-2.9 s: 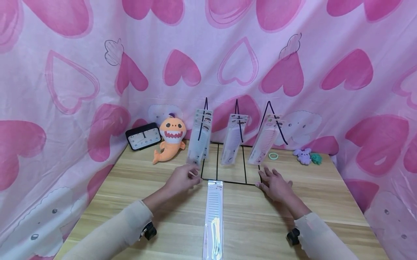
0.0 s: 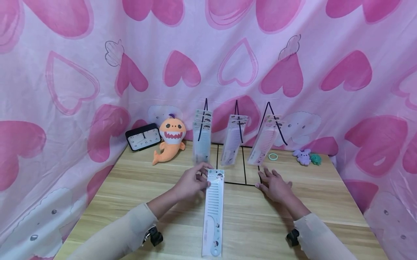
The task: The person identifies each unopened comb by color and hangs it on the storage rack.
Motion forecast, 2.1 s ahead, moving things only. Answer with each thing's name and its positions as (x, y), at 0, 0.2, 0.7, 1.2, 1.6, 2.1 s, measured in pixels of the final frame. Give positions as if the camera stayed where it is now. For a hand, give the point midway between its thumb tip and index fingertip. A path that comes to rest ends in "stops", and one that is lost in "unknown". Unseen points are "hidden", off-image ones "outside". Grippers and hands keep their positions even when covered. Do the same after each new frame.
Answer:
packaged light blue comb: (214, 212) (213, 206) (208, 192) (203, 181) (197, 178) (197, 174)
left hand: (211, 178) (209, 171) (206, 158) (197, 148) (190, 144) (191, 141)

